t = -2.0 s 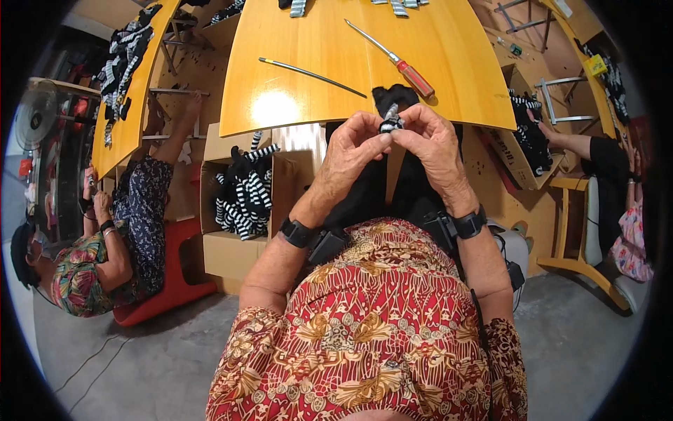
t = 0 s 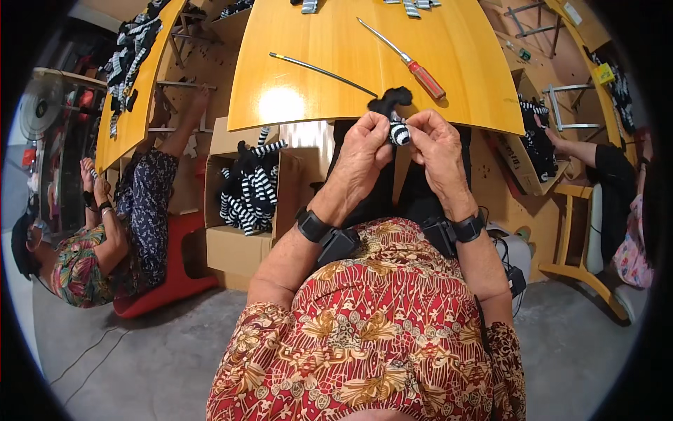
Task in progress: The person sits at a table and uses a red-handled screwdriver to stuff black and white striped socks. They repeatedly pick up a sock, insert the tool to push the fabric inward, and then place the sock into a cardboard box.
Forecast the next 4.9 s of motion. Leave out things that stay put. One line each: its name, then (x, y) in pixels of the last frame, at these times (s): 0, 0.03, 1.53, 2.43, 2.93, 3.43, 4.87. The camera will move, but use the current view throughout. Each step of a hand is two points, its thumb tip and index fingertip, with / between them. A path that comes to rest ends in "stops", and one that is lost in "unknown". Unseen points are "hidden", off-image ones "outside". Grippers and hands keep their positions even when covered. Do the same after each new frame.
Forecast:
black and white striped sock: (394, 117) (395, 118) (377, 93) (393, 90) (387, 105) (384, 102) (390, 112)
left hand: (387, 119)/(387, 127) (387, 119)/(388, 126) (382, 107)/(377, 103) (384, 110)/(381, 107) (387, 114)/(383, 117) (385, 110)/(384, 108) (386, 118)/(381, 110)
right hand: (408, 126)/(409, 129) (408, 125)/(409, 128) (406, 112)/(409, 111) (404, 114)/(407, 118) (407, 115)/(408, 120) (405, 110)/(405, 111) (402, 115)/(407, 118)

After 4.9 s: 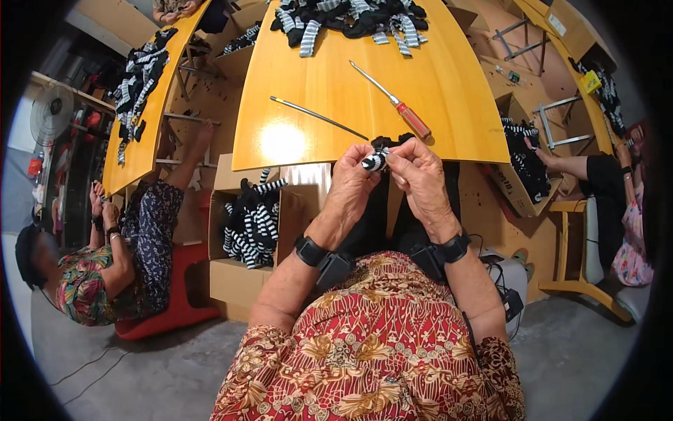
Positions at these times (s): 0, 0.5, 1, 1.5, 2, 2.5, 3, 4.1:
black and white striped sock: (381, 154) (385, 158) (375, 142) (363, 149) (335, 131) (329, 129) (351, 119) (369, 134)
left hand: (378, 159)/(373, 151) (380, 156)/(379, 151) (365, 144)/(363, 142) (353, 147)/(354, 142) (331, 137)/(342, 136) (322, 126)/(326, 125) (341, 121)/(345, 125) (363, 138)/(363, 139)
right hand: (391, 156)/(395, 159) (397, 152)/(400, 155) (383, 147)/(389, 153) (366, 134)/(370, 140) (343, 121)/(345, 123) (339, 126)/(342, 130) (363, 126)/(365, 120) (374, 154)/(376, 147)

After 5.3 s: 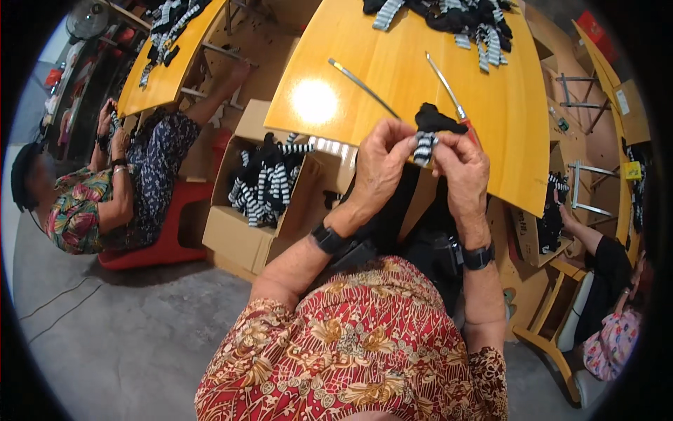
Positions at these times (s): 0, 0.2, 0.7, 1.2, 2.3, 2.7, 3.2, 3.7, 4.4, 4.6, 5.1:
black and white striped sock: (427, 134) (425, 137) (423, 139) (420, 152) (414, 138) (418, 142) (421, 131) (398, 122) (400, 123) (402, 128) (422, 145)
left hand: (413, 140)/(413, 131) (413, 140)/(415, 134) (408, 139)/(412, 134) (414, 156)/(419, 153) (409, 132)/(411, 131) (418, 139)/(420, 123) (420, 147)/(416, 130) (376, 110)/(382, 108) (389, 120)/(387, 106) (390, 123)/(388, 108) (419, 133)/(410, 117)
right hand: (436, 144)/(432, 139) (434, 145)/(433, 142) (430, 147)/(431, 147) (434, 146)/(430, 146) (429, 141)/(426, 151) (429, 139)/(429, 152) (435, 133)/(435, 148) (424, 347)/(426, 330) (479, 145)/(483, 127) (479, 143)/(486, 127) (437, 153)/(434, 130)

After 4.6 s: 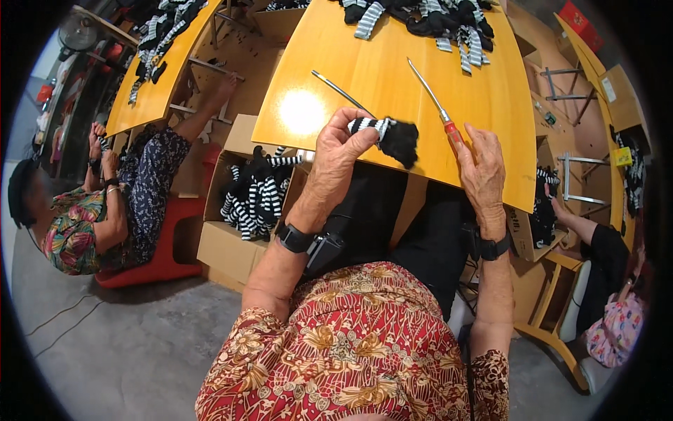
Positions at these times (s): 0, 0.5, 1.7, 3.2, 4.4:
black and white striped sock: (386, 135) (406, 151) (401, 157) (406, 160) (390, 146)
left hand: (374, 131)/(371, 116) (404, 139)/(394, 123) (394, 162)/(388, 154) (398, 163)/(406, 159) (380, 127)/(382, 129)
right hand: (465, 143)/(471, 127) (422, 157)/(418, 135) (415, 161)/(415, 158) (416, 160)/(416, 152) (402, 163)/(411, 137)

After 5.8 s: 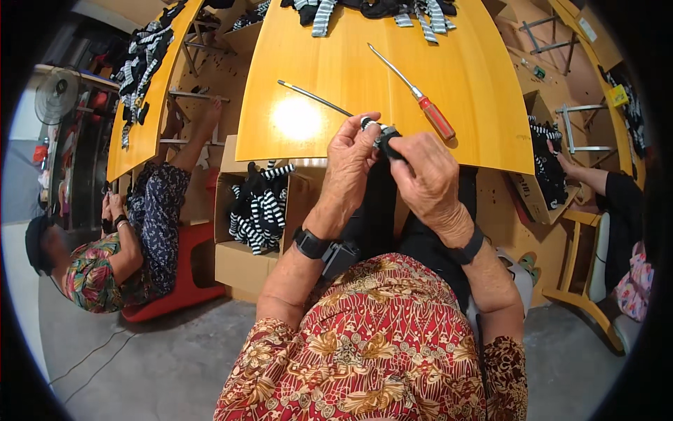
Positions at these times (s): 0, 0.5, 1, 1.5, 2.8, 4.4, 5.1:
black and white striped sock: (383, 137) (385, 139) (372, 147) (344, 132) (336, 125) (341, 117) (329, 101)
red-handled screwdriver: (416, 93) (416, 93) (416, 93) (416, 113) (416, 179) (398, 171) (403, 113)
left hand: (374, 121)/(376, 117) (381, 128)/(377, 114) (363, 123)/(376, 115) (321, 107)/(339, 99) (315, 84)/(332, 84) (282, 49)/(319, 38) (298, 85)/(311, 77)
right hand: (403, 152)/(402, 144) (401, 141)/(402, 133) (405, 138)/(404, 125) (431, 140)/(427, 114) (436, 214)/(430, 184) (417, 210)/(410, 177) (414, 126)/(407, 104)

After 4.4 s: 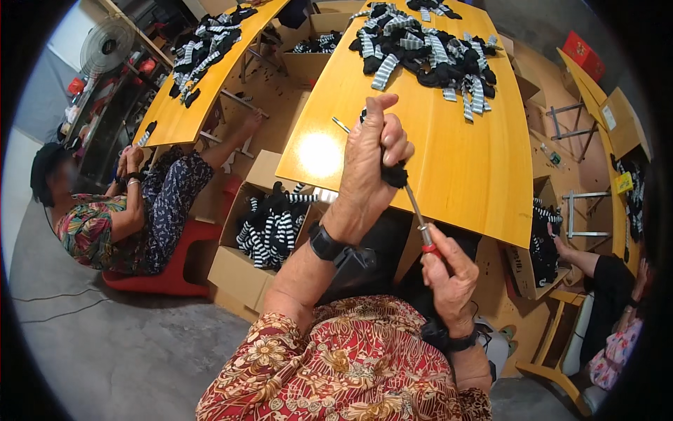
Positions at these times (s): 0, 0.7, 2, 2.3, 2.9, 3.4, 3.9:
black and white striped sock: (392, 168) (377, 151) (407, 169) (402, 172) (403, 178) (397, 191) (404, 204)
red-handled screwdriver: (422, 223) (433, 177) (411, 145) stops
left hand: (366, 98)/(393, 99) (356, 129)/(367, 125) (405, 173)/(400, 165) (394, 172)/(390, 162) (390, 179)/(406, 162) (406, 191)/(398, 169) (401, 204)/(403, 193)
right hand: (430, 258)/(430, 230) (440, 190)/(439, 170) (415, 178)/(416, 173) (413, 179)/(418, 178) (407, 198)/(411, 196) (428, 186)/(425, 180) (432, 191)/(427, 188)

